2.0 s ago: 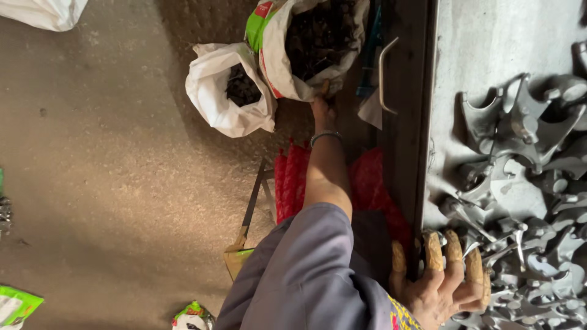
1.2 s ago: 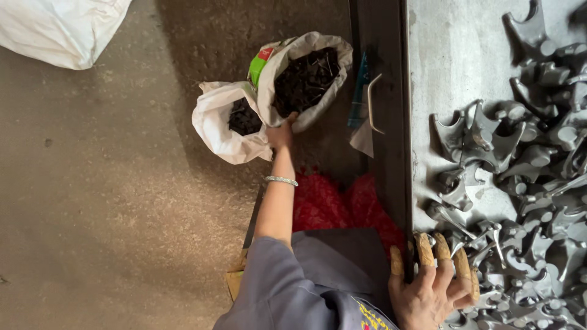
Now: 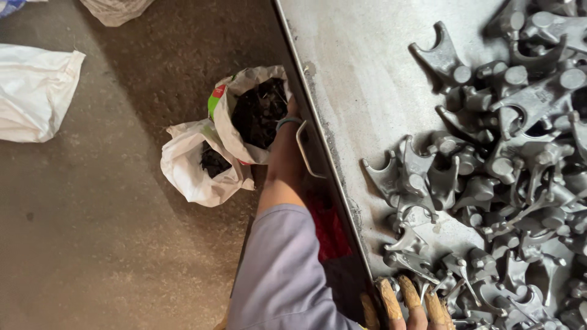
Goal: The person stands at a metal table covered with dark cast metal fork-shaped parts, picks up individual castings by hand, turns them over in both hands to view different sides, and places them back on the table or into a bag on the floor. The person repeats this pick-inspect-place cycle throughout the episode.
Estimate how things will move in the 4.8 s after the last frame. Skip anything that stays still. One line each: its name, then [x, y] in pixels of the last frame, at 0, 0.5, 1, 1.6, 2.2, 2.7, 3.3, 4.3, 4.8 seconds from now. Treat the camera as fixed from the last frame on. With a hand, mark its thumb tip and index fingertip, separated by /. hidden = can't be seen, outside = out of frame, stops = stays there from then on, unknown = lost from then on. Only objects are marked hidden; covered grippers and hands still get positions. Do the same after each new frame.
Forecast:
white sack with green and red print: [254, 114] [252, 112] [252, 136] stops
left hand: [310, 98]/[310, 91] [304, 114]/[307, 101] [300, 209]/[304, 182] outside [417, 305]/[437, 305] [472, 306]/[490, 307] outside outside outside
right hand: [368, 295]/[389, 287] [368, 285]/[389, 276] [352, 284]/[368, 266] outside outside outside outside outside outside

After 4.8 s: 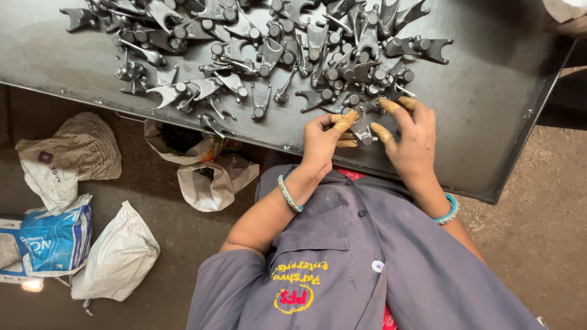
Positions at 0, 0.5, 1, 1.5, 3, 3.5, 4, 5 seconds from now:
gray metal fork casting: [391, 95] [397, 111] [407, 115] [407, 117] hidden hidden hidden hidden
gray metal fork casting: hidden hidden hidden hidden [363, 103] [363, 103] [363, 103] [405, 112]
left hand: [348, 119]/[349, 121] [339, 112]/[340, 118] [342, 114]/[350, 118] [339, 108]/[348, 110] unknown
right hand: [377, 127]/[386, 103] [392, 130]/[409, 118] [423, 121]/[410, 108] [431, 114]/[406, 108] unknown

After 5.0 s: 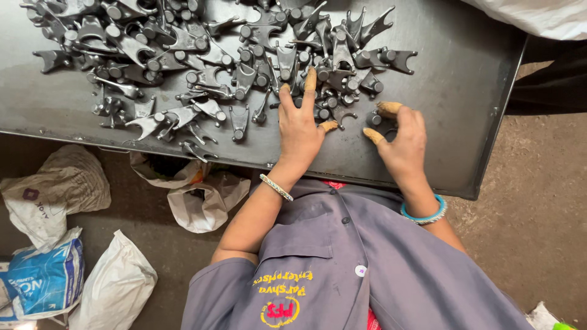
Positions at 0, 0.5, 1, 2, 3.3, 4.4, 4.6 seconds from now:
gray metal fork casting: [382, 123] [387, 127] [340, 141] [332, 144] [154, 181] [340, 153] [339, 158]
gray metal fork casting: [369, 82] [369, 82] [369, 82] [369, 82] [410, 81] [365, 136] [370, 135]
left hand: [336, 125]/[312, 72] [339, 127]/[323, 101] [319, 114]/[349, 126] [324, 119]/[336, 124] [128, 177]/[129, 179] [345, 127]/[348, 135] [347, 130]/[354, 143]
right hand: [368, 131]/[386, 110] [403, 120]/[399, 109] [357, 115]/[367, 100] [364, 126]/[401, 107] [396, 96]/[413, 81] [382, 144]/[390, 122] [394, 130]/[388, 119]

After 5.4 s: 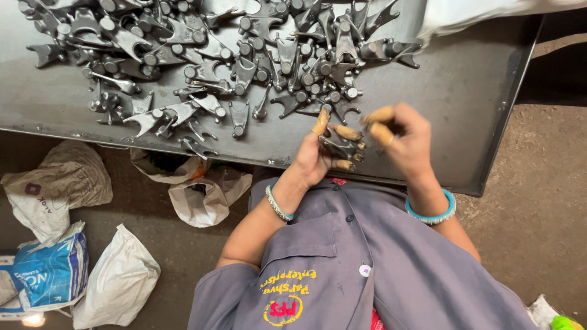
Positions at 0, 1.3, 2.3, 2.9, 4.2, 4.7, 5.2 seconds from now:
gray metal fork casting: [334, 149] [338, 156] [335, 161] [338, 159] [334, 102] hidden hidden
gray metal fork casting: [341, 146] [345, 151] [341, 157] [344, 155] [337, 92] hidden hidden
gray metal fork casting: [376, 50] [403, 115] [347, 149] [348, 145] [341, 81] hidden hidden
gray metal fork casting: [404, 53] [404, 53] [377, 59] [402, 115] [341, 55] hidden hidden
left hand: [321, 111]/[354, 133] [337, 140]/[359, 133] [334, 136]/[367, 140] [338, 136]/[367, 133] [319, 58]/[355, 56] outside outside
right hand: [371, 125]/[373, 119] [419, 110]/[410, 95] [366, 75]/[373, 53] [413, 105]/[407, 91] [369, 128]/[376, 108] [361, 132]/[366, 111] [355, 130]/[359, 110]

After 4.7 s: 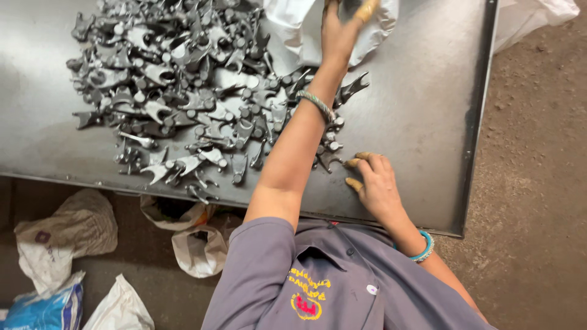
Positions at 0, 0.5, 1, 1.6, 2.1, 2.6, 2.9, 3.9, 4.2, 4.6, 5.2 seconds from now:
plain white plastic bag: [326, 29] outside outside [389, 81] stops
gray metal fork casting: [327, 159] [327, 159] [327, 159] [327, 159] [327, 159] [377, 178] [379, 178] [375, 177] [371, 176] [322, 191] [320, 181]
gray metal fork casting: hidden hidden hidden hidden hidden hidden hidden hidden hidden [364, 171] [391, 163]
left hand: outside outside outside [313, 131]/[307, 110] [306, 173]/[292, 131] [335, 176]/[322, 136] [341, 178]/[332, 143] [337, 178]/[344, 169] [344, 179]/[352, 171] [313, 163]/[342, 173] [337, 184]/[332, 162]
right hand: [349, 181]/[351, 163] [344, 179]/[346, 161] [343, 179]/[346, 161] [346, 174]/[351, 155] [344, 165]/[352, 156] [373, 187]/[394, 178] [375, 189]/[402, 176] [395, 176]/[387, 179] [392, 177]/[384, 180] [365, 171]/[367, 157] [383, 169]/[392, 151]

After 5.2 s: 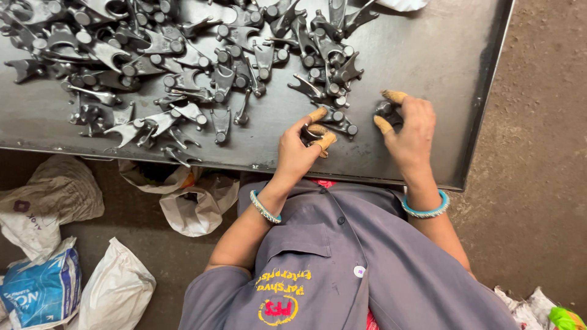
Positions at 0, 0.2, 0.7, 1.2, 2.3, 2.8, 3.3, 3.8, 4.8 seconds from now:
gray metal fork casting: [311, 136] [315, 134] [334, 137] [328, 141] hidden [147, 228] [127, 179] [329, 133] [328, 160]
gray metal fork casting: [389, 113] [392, 113] [397, 126] [384, 130] [178, 220] hidden hidden hidden hidden
gray metal fork casting: [340, 126] [340, 126] [340, 126] [340, 126] [392, 88] [392, 99] [373, 122] [403, 127] [337, 158]
left hand: [330, 138]/[324, 114] [329, 138]/[321, 117] [356, 141]/[356, 116] [357, 148]/[358, 130] [168, 220]/[165, 219] [153, 213]/[152, 210] [154, 158]/[151, 156] [358, 138]/[361, 130] [309, 128]/[350, 147]
right hand: [380, 120]/[391, 99] [387, 118]/[400, 100] [413, 124]/[410, 104] [401, 131]/[404, 109] [401, 96]/[398, 95] [386, 111]/[393, 100] [367, 129]/[392, 110] [413, 130]/[404, 125] [377, 135]/[396, 121]

